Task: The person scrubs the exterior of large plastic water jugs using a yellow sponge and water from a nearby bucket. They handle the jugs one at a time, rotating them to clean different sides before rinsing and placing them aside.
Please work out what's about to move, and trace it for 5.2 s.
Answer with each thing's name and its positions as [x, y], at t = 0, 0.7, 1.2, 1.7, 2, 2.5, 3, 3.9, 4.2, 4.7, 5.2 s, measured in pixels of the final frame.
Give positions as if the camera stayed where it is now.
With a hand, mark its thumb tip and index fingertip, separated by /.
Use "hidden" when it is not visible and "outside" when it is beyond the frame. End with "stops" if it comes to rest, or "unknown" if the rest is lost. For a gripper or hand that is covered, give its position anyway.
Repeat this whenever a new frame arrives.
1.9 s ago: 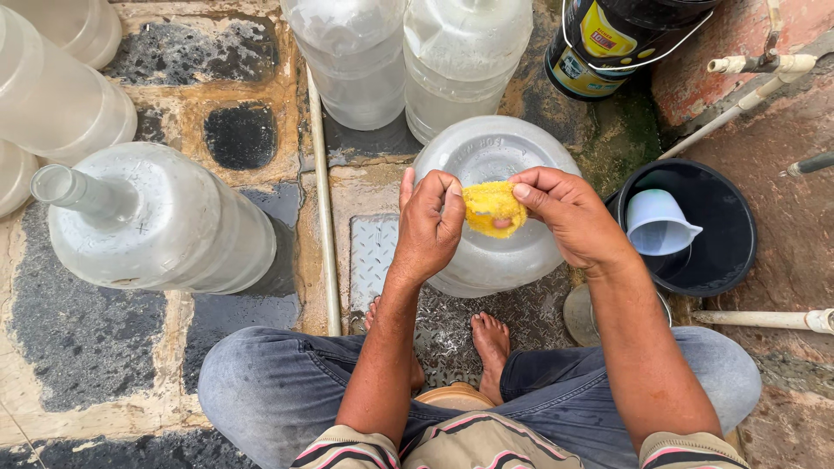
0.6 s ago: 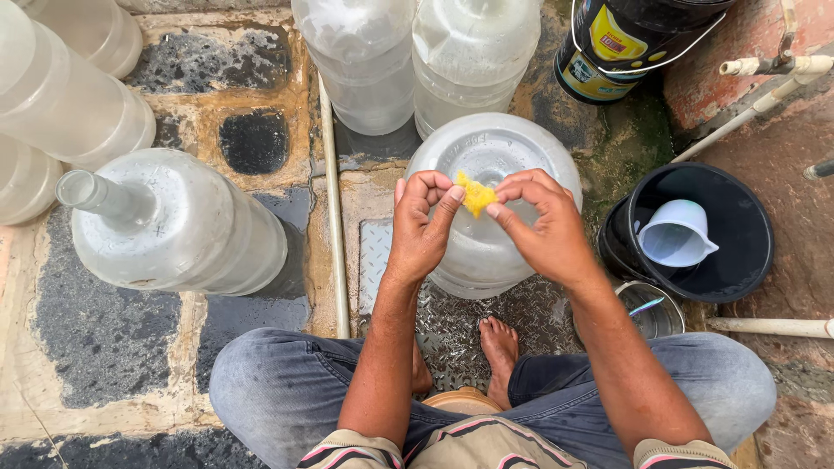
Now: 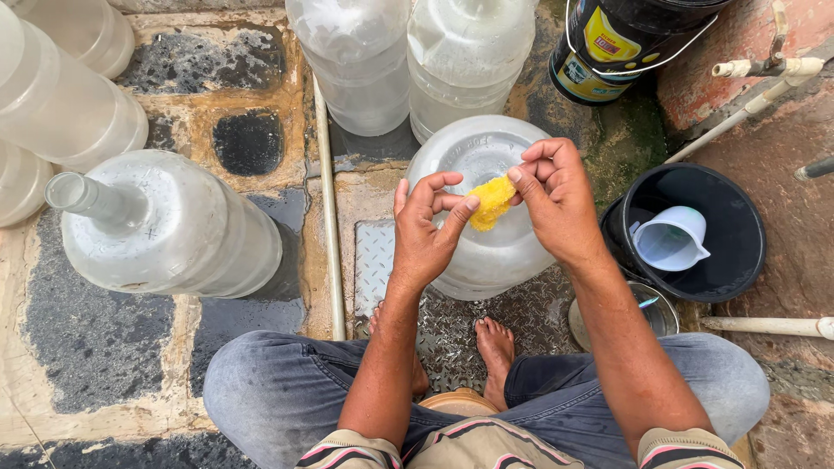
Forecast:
yellow sponge: [491, 202] [488, 176] [473, 199] [491, 168] [486, 139] [564, 165] [537, 134] [590, 124] [594, 111] [584, 105] [564, 92]
large clear plastic water jug: [486, 208] [486, 208] [486, 208] [496, 214] [503, 213] [488, 207] [508, 239] [545, 153] [569, 133] [625, 121] [587, 110]
pale blue plastic mug: [671, 238] [671, 238] [671, 238] [671, 238] [671, 238] [671, 238] [671, 238] [671, 238] [671, 238] [688, 264] [683, 212]
left hand: [473, 202]/[460, 176] [474, 205]/[471, 194] [456, 197]/[442, 174] [460, 214]/[426, 166] [467, 214]/[412, 163] [457, 210]/[420, 175] [476, 204]/[433, 137] [513, 181]/[507, 123] [572, 140]/[580, 105] [562, 122]/[556, 108] [549, 108]/[540, 96]
right hand: [511, 172]/[525, 157] [511, 167]/[517, 153] [495, 203]/[497, 182] [503, 188]/[496, 140] [507, 167]/[493, 129] [563, 193]/[562, 159] [541, 150]/[544, 105] [586, 150]/[599, 107] [623, 138]/[651, 87] [663, 273]/[654, 250] [699, 230]/[726, 201]

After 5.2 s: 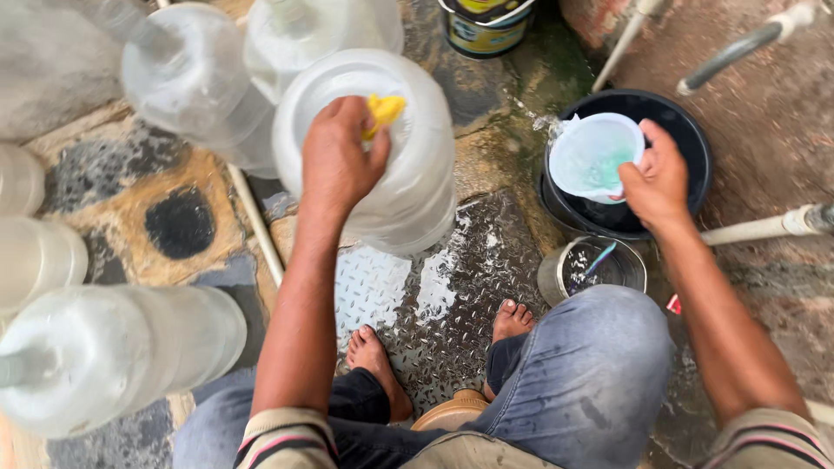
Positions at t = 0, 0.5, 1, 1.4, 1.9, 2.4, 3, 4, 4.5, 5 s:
yellow sponge: [383, 112] [358, 119] [334, 125] [312, 123] [340, 77] [416, 114] [369, 169] [467, 120] [370, 98] [414, 138]
large clear plastic water jug: [369, 152] [351, 181] [341, 173] [363, 172] [368, 172] [364, 169] [371, 175] [382, 177] [396, 183] [384, 180]
pale blue plastic mug: [596, 156] [474, 55] [487, 208] stops
left hand: [380, 130]/[365, 122] [401, 146]/[371, 105] [328, 161]/[279, 121] [331, 171]/[268, 125] [339, 181]/[266, 132] [320, 176]/[270, 133] [324, 179]/[287, 134] [335, 173]/[297, 146] [353, 189]/[301, 147] [353, 185]/[303, 145]
right hand: [621, 166]/[640, 127] [459, 108]/[412, 48] [470, 157]/[469, 109] [310, 129]/[300, 87] [322, 80]/[336, 79] [408, 99]/[418, 69] [372, 164]/[348, 119] [464, 126]/[478, 98] [372, 92]/[374, 90] [406, 146]/[401, 96]

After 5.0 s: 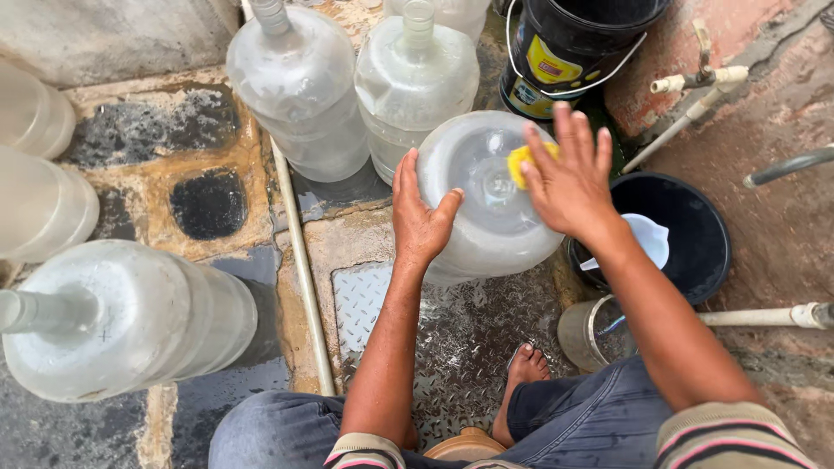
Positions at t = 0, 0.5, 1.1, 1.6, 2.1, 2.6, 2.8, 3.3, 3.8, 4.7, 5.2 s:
yellow sponge: [528, 164] hidden hidden [577, 165] [663, 238] [658, 228] [656, 224] [683, 153] [652, 156] [539, 182] [488, 194]
large clear plastic water jug: [489, 197] [479, 186] [440, 176] [448, 179] [460, 186] [484, 189] [489, 187] [471, 204] [459, 203] [497, 216] [507, 210]
pale blue plastic mug: [640, 242] [640, 242] [640, 242] [640, 242] [631, 221] [655, 240] [626, 219] [628, 165] [657, 171] [646, 222] [646, 222]
left hand: [458, 196]/[412, 151] [442, 184]/[390, 147] [404, 181]/[352, 152] [411, 185]/[359, 157] [413, 205]/[381, 165] [434, 189]/[426, 159] [454, 189]/[435, 158] [538, 214]/[496, 164] [493, 197]/[474, 152] [431, 194]/[420, 152] [480, 196]/[479, 167]
right hand: [517, 170]/[519, 125] [497, 221]/[482, 198] [569, 123]/[569, 155] [577, 129]/[576, 150] [649, 238]/[668, 231] [620, 239]/[616, 225] [638, 224]/[648, 210] [674, 164]/[666, 134] [650, 169]/[644, 138] [444, 154]/[442, 110] [613, 135]/[620, 107]

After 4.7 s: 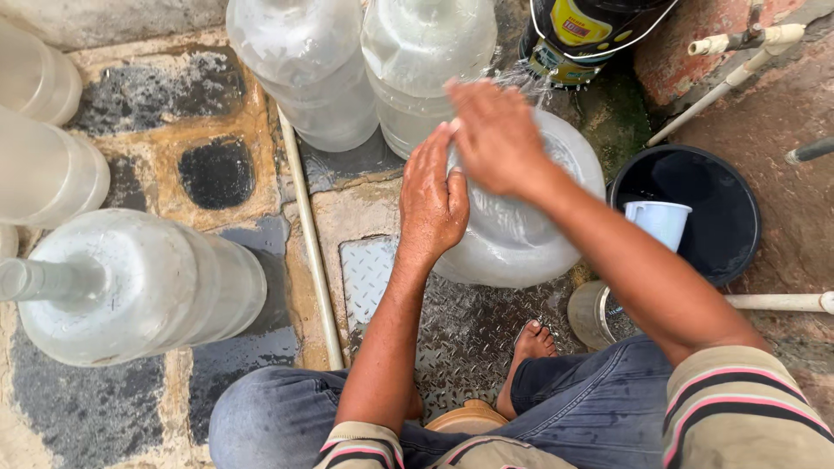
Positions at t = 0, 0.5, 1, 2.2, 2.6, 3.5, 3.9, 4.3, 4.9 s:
yellow sponge: [566, 164] [508, 175] [495, 164] [491, 204] [412, 250] [403, 225] [464, 200] [527, 174] [525, 184]
large clear plastic water jug: [516, 198] [527, 193] [518, 181] [399, 232] [400, 246] [452, 199] [464, 214] [466, 219] [456, 224]
left hand: [447, 171]/[438, 126] [500, 176]/[500, 144] [482, 161]/[478, 139] [327, 216]/[309, 188] [294, 266]/[303, 259] [379, 242]/[342, 230] [402, 263]/[364, 250] [404, 263]/[374, 256] [391, 242]/[363, 239]
right hand: [463, 128]/[464, 79] [651, 116]/[662, 84] [682, 108]/[697, 69] [495, 211]/[491, 193] [415, 261]/[413, 225] [395, 250]/[400, 213] [422, 246]/[429, 213] [511, 184]/[520, 160] [499, 199]/[520, 173]

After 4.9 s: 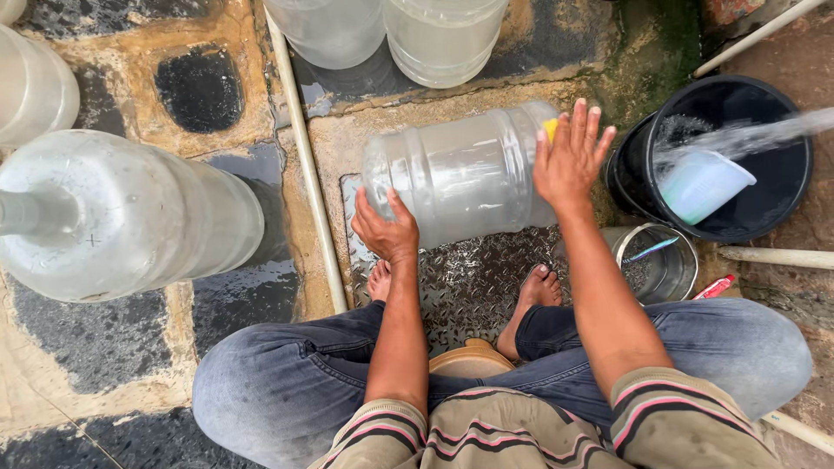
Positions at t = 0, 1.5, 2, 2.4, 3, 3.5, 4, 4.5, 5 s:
yellow sponge: [550, 129] [462, 178] [485, 176] [487, 191] [479, 181] [450, 164] [422, 148] [395, 134] [388, 138]
large clear plastic water jug: [467, 175] [489, 180] [500, 183] [502, 180] [503, 182] [470, 194] [469, 174] [448, 173] [419, 177]
pale blue plastic mug: [704, 185] [704, 185] [704, 185] [704, 185] [691, 164] [676, 130] [717, 169] stops
left hand: [392, 193]/[361, 190] [472, 204]/[452, 187] [493, 180]/[483, 158] [512, 202]/[484, 162] [495, 190]/[485, 159] [546, 178]/[518, 142] [454, 154]/[427, 130] [431, 141]/[404, 121] [413, 144]/[396, 122]
right hand: [518, 146]/[545, 115] [466, 186]/[463, 152] outside [737, 130]/[765, 146] [692, 163]/[707, 144] [654, 142]/[642, 113] [575, 118]/[610, 91] [519, 211]/[562, 197] [490, 232]/[525, 207]

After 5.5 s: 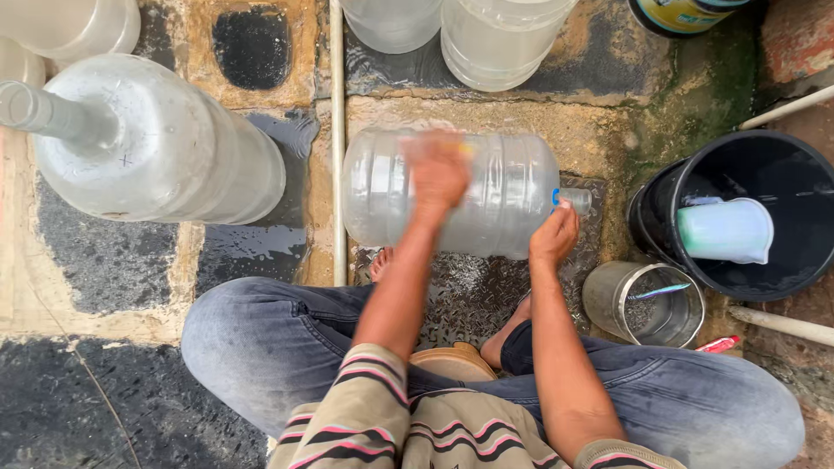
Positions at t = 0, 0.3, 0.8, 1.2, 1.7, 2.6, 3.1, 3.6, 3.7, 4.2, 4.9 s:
yellow sponge: [459, 151] [480, 152] [526, 153] [577, 155] [640, 173] [543, 166] [502, 163] [437, 183] [488, 168] [542, 121] [553, 188]
large clear plastic water jug: [452, 193] [435, 205] [509, 204] [568, 223] [582, 233] [588, 222] [472, 194] [466, 204] [463, 198] [523, 181] [474, 205]
left hand: [460, 152]/[444, 125] [453, 165]/[442, 141] [541, 106]/[540, 112] [583, 120]/[604, 88] [570, 158]/[564, 98] [627, 242]/[641, 203] [344, 140]/[320, 127] [320, 151]/[310, 136] [312, 144]/[303, 134] [550, 155]/[537, 120] [359, 154]/[339, 142]
right hand: [564, 204]/[561, 199] [563, 192]/[549, 205] [610, 201]/[633, 180] [633, 192]/[625, 155] [650, 186]/[646, 189] [640, 203]/[656, 170] [500, 178]/[512, 147] [467, 193]/[469, 154] [495, 181]/[498, 148] [536, 148]/[547, 108] [555, 190]/[552, 165]

